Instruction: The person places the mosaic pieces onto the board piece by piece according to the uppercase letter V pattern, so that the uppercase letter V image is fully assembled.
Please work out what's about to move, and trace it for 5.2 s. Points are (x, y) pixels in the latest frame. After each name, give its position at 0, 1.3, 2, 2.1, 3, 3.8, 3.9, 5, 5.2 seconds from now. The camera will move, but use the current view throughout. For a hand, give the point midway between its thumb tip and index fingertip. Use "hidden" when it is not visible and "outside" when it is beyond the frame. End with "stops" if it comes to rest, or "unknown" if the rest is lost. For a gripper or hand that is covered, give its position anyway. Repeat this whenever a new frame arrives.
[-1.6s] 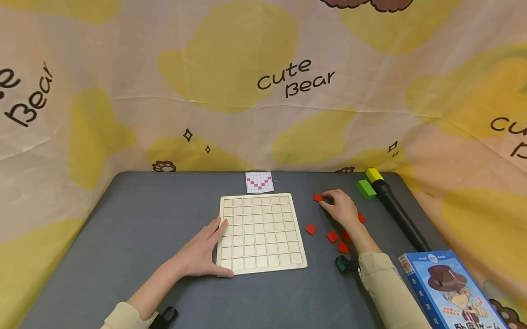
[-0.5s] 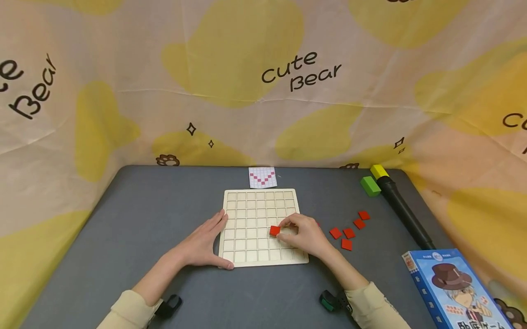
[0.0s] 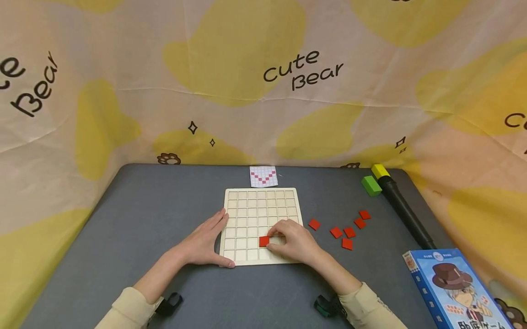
red square mosaic tile: (315, 224) (314, 224) (315, 224) (315, 223) (282, 226) (255, 231) stops
right hand: (266, 243) (314, 226) (315, 226) (315, 226) (283, 229) (254, 233) (253, 233) (296, 226) (313, 227)

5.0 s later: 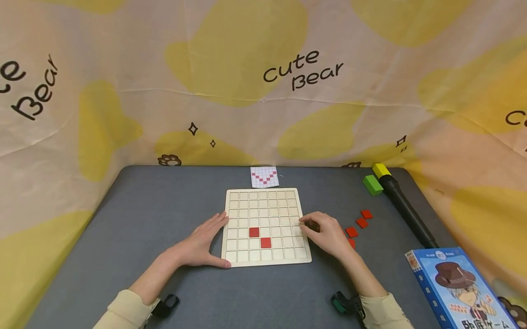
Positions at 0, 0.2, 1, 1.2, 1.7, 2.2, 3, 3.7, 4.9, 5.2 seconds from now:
red square mosaic tile: hidden hidden (333, 229) (331, 228) (326, 226) (309, 223) (262, 224) (244, 222) stops
right hand: (297, 226) (314, 227) (332, 230) (331, 230) (328, 230) (310, 227) (262, 228) (244, 223) (288, 213) (317, 211)

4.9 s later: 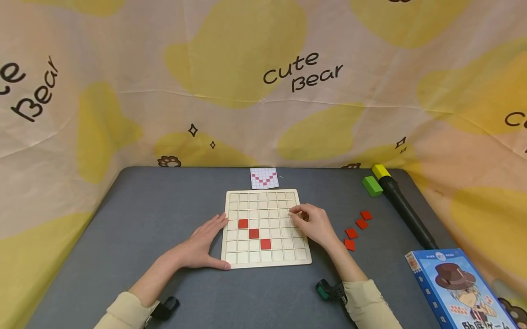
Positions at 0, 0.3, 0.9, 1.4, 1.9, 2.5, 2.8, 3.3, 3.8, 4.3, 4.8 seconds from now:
red square mosaic tile: (366, 216) (366, 216) (362, 216) (343, 214) (341, 215) (316, 213) (295, 213) (266, 218) (244, 214) (235, 215) (233, 214)
right hand: (288, 215) (316, 212) (350, 212) (339, 213) (342, 217) (316, 215) (293, 216) (265, 220) (242, 216) (233, 214) (232, 214)

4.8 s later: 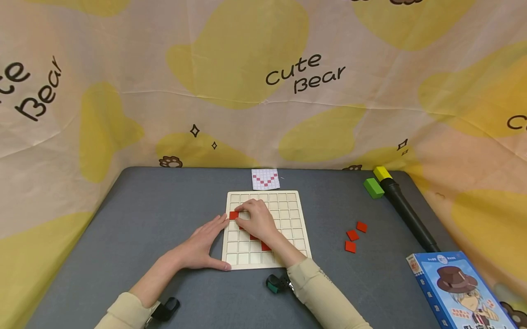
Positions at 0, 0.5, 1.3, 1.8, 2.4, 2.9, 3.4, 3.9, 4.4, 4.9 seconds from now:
red square mosaic tile: (352, 235) (352, 235) (352, 235) (350, 234) (348, 233) (346, 233) (336, 229) (304, 229) (279, 233) (277, 233)
right hand: (233, 215) (241, 212) (299, 225) (344, 235) (348, 236) (347, 237) (336, 232) (304, 233) (279, 235) (277, 235)

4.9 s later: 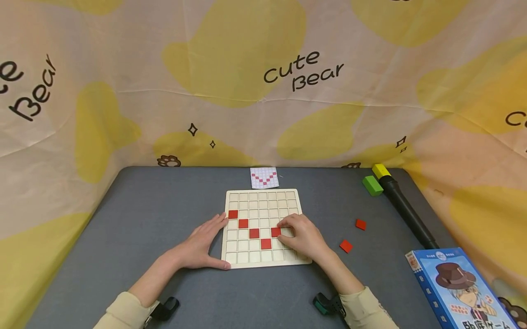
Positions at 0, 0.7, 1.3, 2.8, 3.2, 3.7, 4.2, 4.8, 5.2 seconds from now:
red square mosaic tile: (347, 246) (346, 246) (346, 246) (303, 226) (289, 222) stops
right hand: (276, 233) (311, 229) (341, 247) (301, 229) (287, 223) (283, 223) (288, 220) (344, 217) (351, 222)

